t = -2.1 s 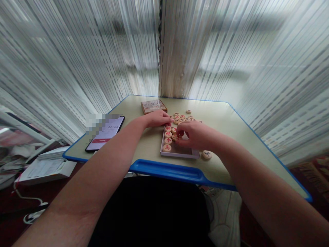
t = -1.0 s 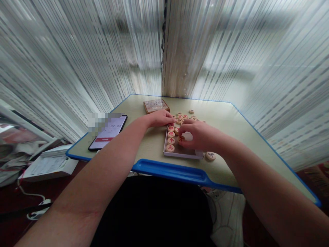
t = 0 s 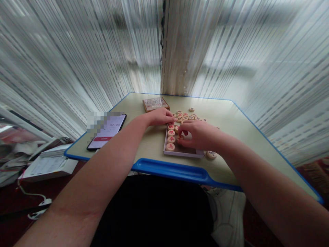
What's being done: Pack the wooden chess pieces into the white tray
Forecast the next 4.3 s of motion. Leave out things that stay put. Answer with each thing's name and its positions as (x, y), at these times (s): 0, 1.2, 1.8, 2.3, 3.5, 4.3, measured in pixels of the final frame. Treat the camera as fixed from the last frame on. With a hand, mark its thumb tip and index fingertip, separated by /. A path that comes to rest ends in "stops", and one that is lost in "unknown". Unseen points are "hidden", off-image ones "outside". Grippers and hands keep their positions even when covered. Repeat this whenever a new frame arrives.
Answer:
round wooden chess piece with red character: hidden hidden hidden hidden (194, 114) (185, 115)
left hand: (176, 121)/(172, 125) (177, 122)/(172, 125) (177, 119)/(173, 125) (180, 117)/(174, 125) (179, 117)/(174, 124) (185, 114)/(182, 116)
right hand: (180, 140)/(180, 137) (180, 137)/(181, 137) (182, 132)/(182, 132) (197, 117)/(192, 115) (192, 114)/(192, 111) (185, 121)/(185, 116)

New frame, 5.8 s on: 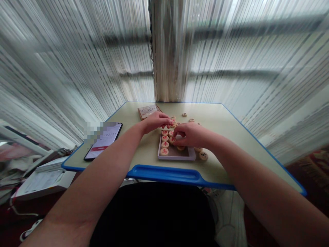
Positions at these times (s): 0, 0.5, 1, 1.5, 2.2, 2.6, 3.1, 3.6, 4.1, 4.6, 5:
round wooden chess piece with red character: (173, 138) (178, 129) (172, 139) stops
round wooden chess piece with red character: hidden hidden hidden hidden hidden hidden (196, 129) (181, 139) (182, 143) (179, 146) (183, 141)
right hand: (174, 142)/(174, 137) (179, 133)/(181, 128) (173, 141)/(173, 135) (175, 142)/(171, 133) (180, 130)/(179, 128) (198, 121)/(200, 122) (196, 130)/(197, 129) (182, 146)/(180, 139) (183, 149)/(182, 143) (186, 152)/(180, 147) (184, 148)/(184, 143)

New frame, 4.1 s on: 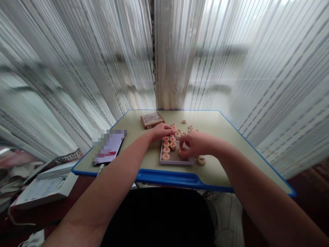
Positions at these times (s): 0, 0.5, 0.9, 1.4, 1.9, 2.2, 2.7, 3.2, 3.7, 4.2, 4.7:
round wooden chess piece with red character: (181, 153) (181, 153) (181, 153) (181, 153) (181, 153) (179, 156) (177, 155) (176, 155) (175, 154) stops
round wooden chess piece with red character: (181, 149) (179, 151) (183, 147) (179, 152) (180, 153) (180, 153) (177, 151) (177, 152) (176, 151) stops

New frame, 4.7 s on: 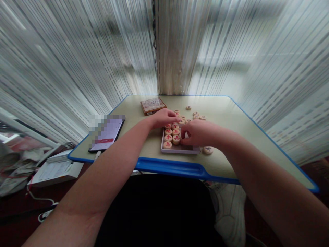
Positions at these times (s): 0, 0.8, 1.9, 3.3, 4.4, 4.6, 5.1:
round wooden chess piece with red character: hidden hidden (190, 119) (183, 131) (184, 136) (184, 136) hidden
left hand: (181, 121)/(177, 123) (178, 117)/(177, 121) (172, 116)/(175, 116) stops
right hand: (182, 141)/(184, 139) (196, 116)/(195, 115) (189, 114)/(190, 117) (183, 132)/(180, 130) (180, 143)/(182, 134) (180, 142)/(181, 133) (177, 146)/(177, 131)

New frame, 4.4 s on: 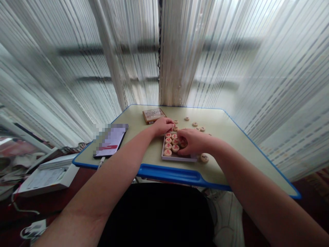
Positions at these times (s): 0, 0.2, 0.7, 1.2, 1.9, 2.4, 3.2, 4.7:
round wooden chess piece with red character: (182, 145) (182, 145) hidden hidden hidden hidden hidden (174, 153)
right hand: (179, 152)/(181, 143) (179, 151)/(180, 142) (176, 154)/(176, 140) (175, 152)/(178, 143) (172, 154)/(176, 144) (177, 148)/(178, 139) (179, 154)/(174, 148) (178, 154)/(176, 152)

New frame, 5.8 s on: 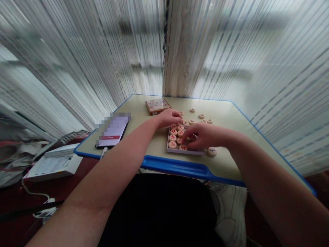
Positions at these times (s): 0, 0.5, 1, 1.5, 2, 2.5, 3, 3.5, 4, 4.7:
round wooden chess piece with red character: (183, 147) (185, 147) (190, 147) (193, 144) (185, 137) (183, 137) (186, 135) (186, 134) (189, 136) (190, 143)
right hand: (189, 146)/(181, 144) (193, 146)/(184, 148) (191, 146)/(188, 147) (192, 147)/(198, 143) (188, 142)/(181, 142) (184, 142)/(179, 138) (185, 142)/(181, 139) (185, 140)/(180, 137) (192, 138)/(186, 135) (196, 143)/(191, 141)

